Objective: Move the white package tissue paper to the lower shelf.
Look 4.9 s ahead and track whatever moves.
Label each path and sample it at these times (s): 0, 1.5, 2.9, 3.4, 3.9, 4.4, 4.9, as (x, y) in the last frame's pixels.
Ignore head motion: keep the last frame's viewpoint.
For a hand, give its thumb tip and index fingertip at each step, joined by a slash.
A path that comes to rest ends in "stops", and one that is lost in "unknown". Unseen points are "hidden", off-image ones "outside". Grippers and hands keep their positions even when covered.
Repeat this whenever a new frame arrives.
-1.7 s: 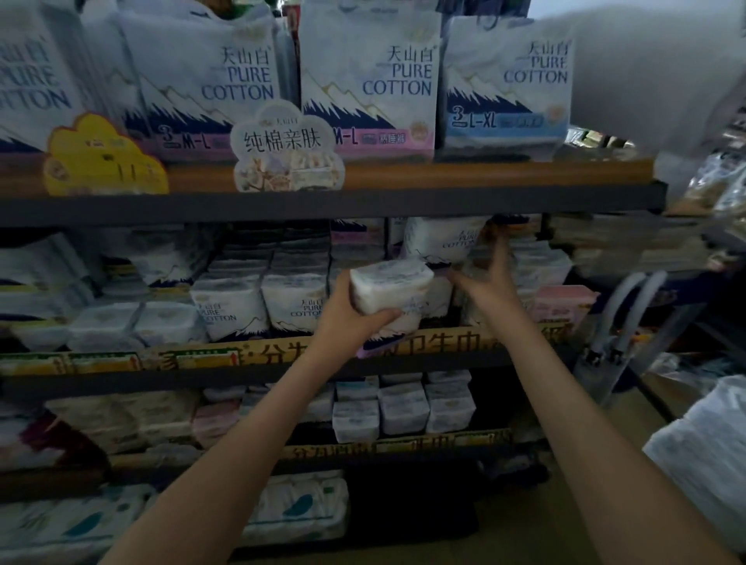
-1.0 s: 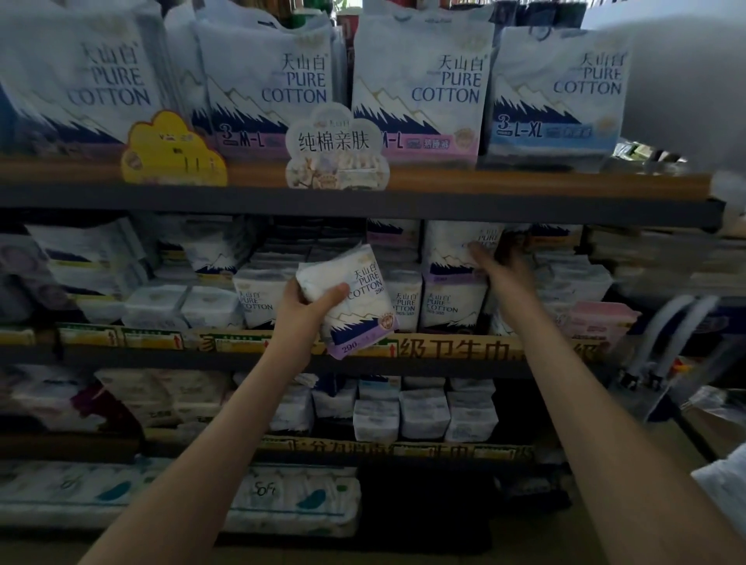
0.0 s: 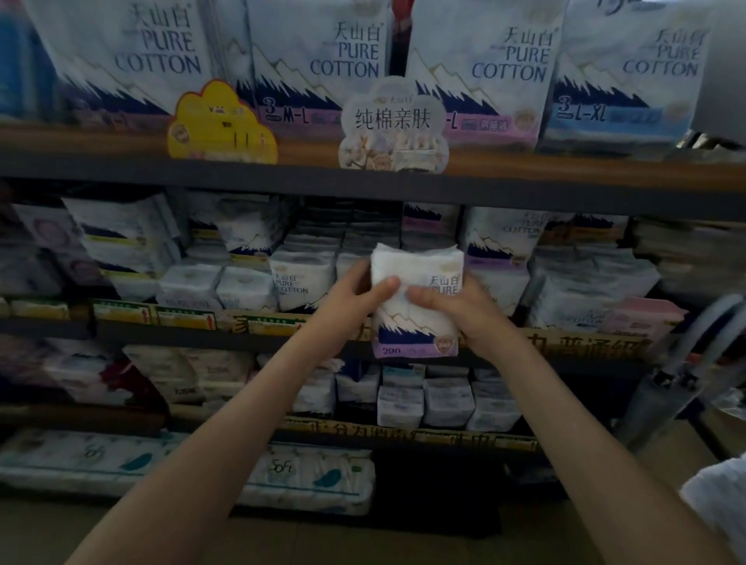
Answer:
white Pure Cotton pack with purple band: (416, 301) (586, 292) (494, 292) (493, 281) (499, 292) (490, 291) (499, 295)
left hand: (401, 279)/(398, 261) (451, 295)/(488, 271) (480, 314)/(472, 265) (472, 307)/(469, 257) (482, 311)/(473, 258) (473, 311)/(474, 273) (481, 301)/(473, 244)
right hand: (405, 295)/(411, 270) (568, 287)/(619, 262) (509, 324)/(539, 274) (513, 306)/(524, 267) (491, 308)/(526, 265) (482, 310)/(499, 268) (503, 242)/(517, 223)

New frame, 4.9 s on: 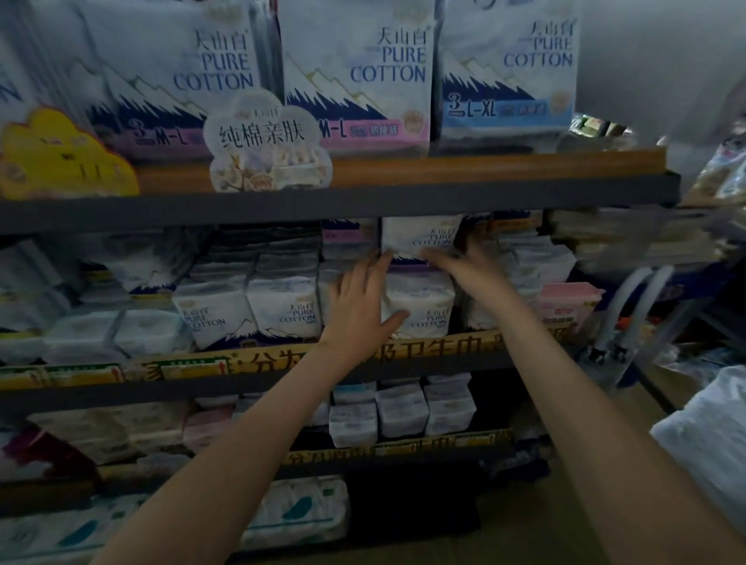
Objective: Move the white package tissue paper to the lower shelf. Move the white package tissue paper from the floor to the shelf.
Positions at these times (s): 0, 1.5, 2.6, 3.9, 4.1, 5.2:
white Pure Cotton pack with purple band: (420, 239) (420, 237) outside stops
left hand: (406, 310)/(388, 253) (425, 310)/(407, 250) (305, 332)/(276, 295) outside outside outside
right hand: (416, 248)/(431, 226) (422, 249)/(453, 208) (342, 326)/(342, 283) outside outside outside

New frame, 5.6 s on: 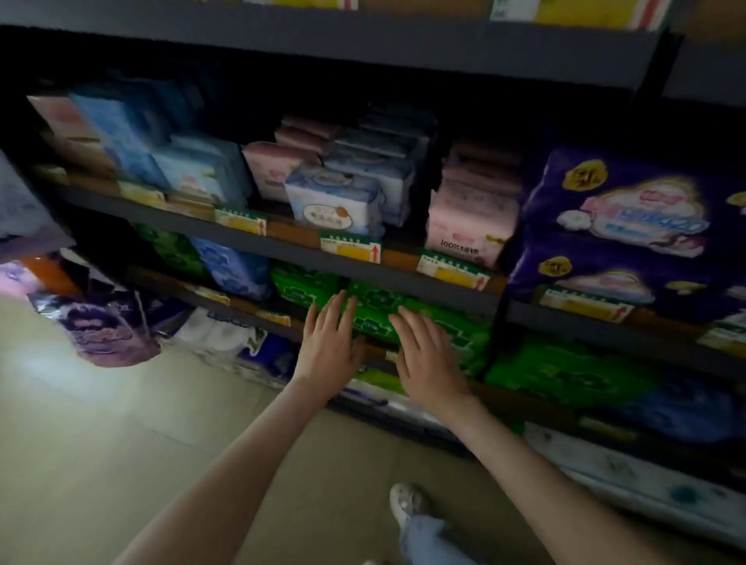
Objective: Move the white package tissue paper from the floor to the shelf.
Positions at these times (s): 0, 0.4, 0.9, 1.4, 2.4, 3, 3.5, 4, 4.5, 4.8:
left hand: (356, 344)/(350, 302) (399, 360)/(400, 319) (471, 395)/(443, 347) outside outside outside outside outside unknown
right hand: (400, 362)/(395, 320) (448, 377)/(467, 339) (508, 400)/(521, 354) outside outside outside outside unknown

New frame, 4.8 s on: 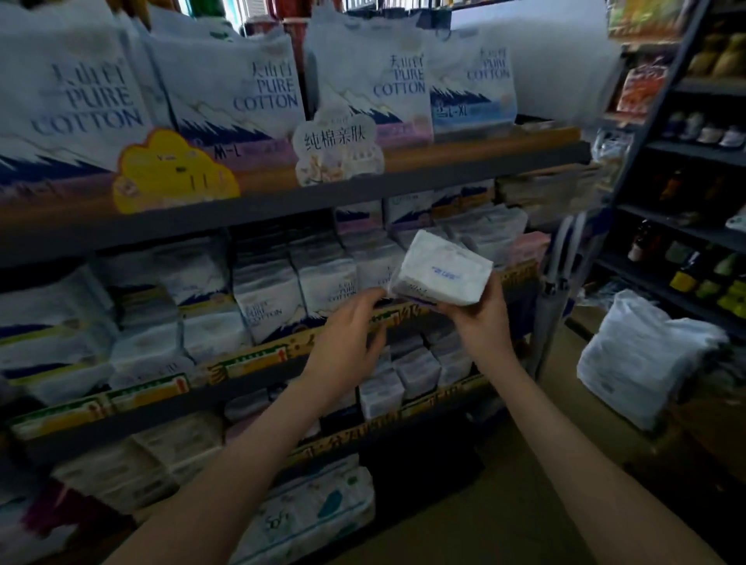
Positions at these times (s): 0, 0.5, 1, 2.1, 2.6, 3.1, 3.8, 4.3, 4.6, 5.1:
white Pure Cotton pack with purple band: (439, 260) (439, 260) (434, 262) (441, 255) (433, 254) (429, 260) (368, 267) (373, 262) (380, 278) (386, 294)
white Pure Cotton pack with purple band: (442, 271) (503, 213) (515, 216) (506, 216) (509, 220) (498, 216) (426, 222) (420, 217) (428, 215) (427, 213)
left hand: (384, 324)/(383, 288) (439, 274)/(429, 231) (444, 266)/(409, 239) (450, 255)/(417, 228) (437, 254)/(406, 237) (429, 286)/(404, 246) (381, 271)/(324, 250) (380, 255)/(324, 252) (378, 259)/(327, 260) (384, 268)/(346, 254)
right hand: (440, 301)/(464, 262) (512, 227)/(527, 202) (520, 228)/(532, 203) (508, 228)/(525, 208) (508, 237)/(532, 206) (497, 241)/(517, 208) (444, 220)/(448, 197) (440, 220)/(447, 190) (444, 236)/(450, 197) (391, 295)/(384, 262)

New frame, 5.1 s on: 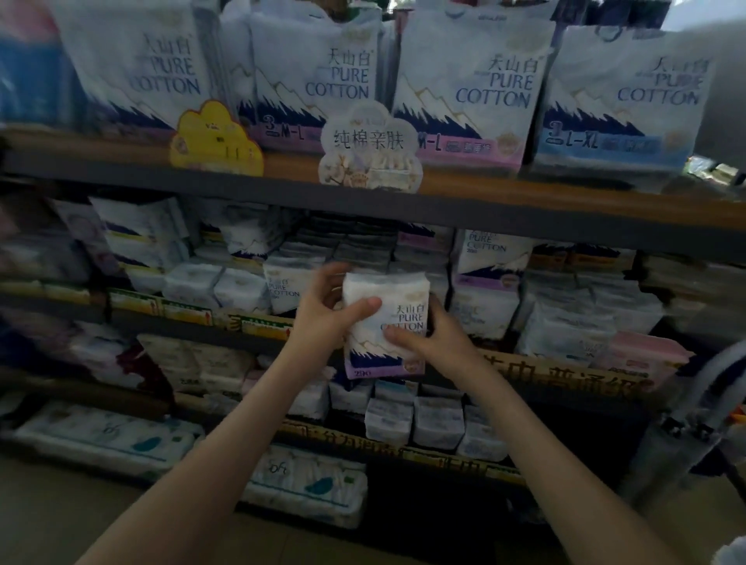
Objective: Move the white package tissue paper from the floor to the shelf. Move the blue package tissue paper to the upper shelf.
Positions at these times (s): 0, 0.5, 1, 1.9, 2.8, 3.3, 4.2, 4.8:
white Pure Cotton pack with purple band: (386, 325) (382, 280) (392, 281) (328, 263) (304, 237) (302, 231) hidden hidden
white Pure Cotton pack with light blue band: (395, 391) (395, 391) (395, 391) (395, 391) (395, 391) (395, 391) (395, 391) (404, 362)
left hand: (378, 298)/(354, 266) (276, 281)/(283, 254) (294, 296)/(300, 253) (281, 294)/(265, 250) (283, 286)/(273, 239) (326, 396)/(334, 364) (358, 411)/(350, 381) (357, 393)/(349, 367)
right hand: (382, 329)/(401, 291) (365, 296)/(395, 261) (357, 293)/(405, 270) (310, 287)/(333, 247) (299, 263)/(326, 220) (384, 430)/(390, 398) (393, 413)/(419, 389) (385, 372)/(428, 346)

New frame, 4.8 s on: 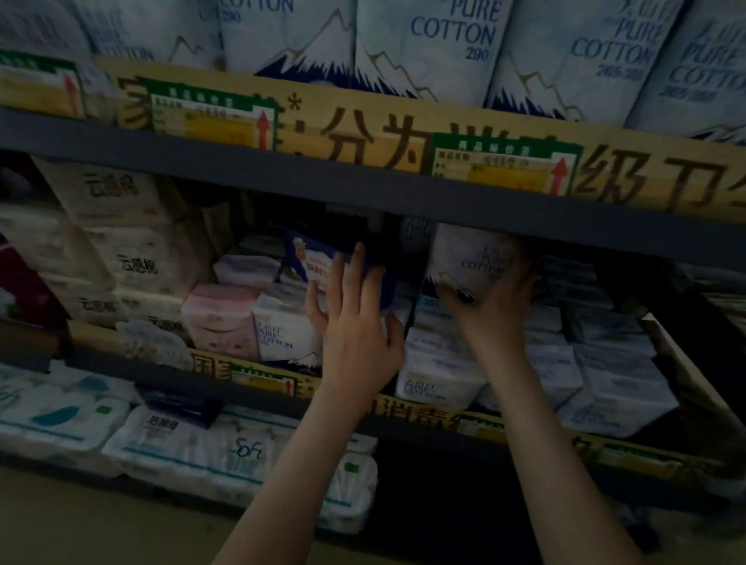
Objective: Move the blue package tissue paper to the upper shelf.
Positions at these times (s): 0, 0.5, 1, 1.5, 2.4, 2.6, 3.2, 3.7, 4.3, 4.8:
white Pure Cotton pack with light blue band: (469, 268) (497, 288) outside outside (640, 370) (637, 367) (583, 376) (431, 344) (344, 313) (339, 340)
dark blue tissue pack: (326, 263) (326, 263) (326, 263) (326, 263) (326, 263) (326, 263) (337, 268) (305, 296) (177, 359) (213, 377)
left hand: (390, 315)/(376, 268) (443, 319)/(441, 276) (544, 413)/(535, 358) (498, 375)/(517, 340) (450, 389)/(430, 328) (446, 352)/(433, 305) (368, 311)/(371, 262) (287, 328)/(292, 271) (172, 360)/(155, 342) (199, 368)/(193, 359)
right hand: (438, 282)/(517, 238) (483, 281)/(498, 265) (733, 406)/(716, 385) outside (598, 389)/(643, 358) (618, 392)/(637, 355) (548, 411)/(588, 364) (414, 390)/(448, 340) (347, 357)/(402, 274) (364, 373)/(374, 327)

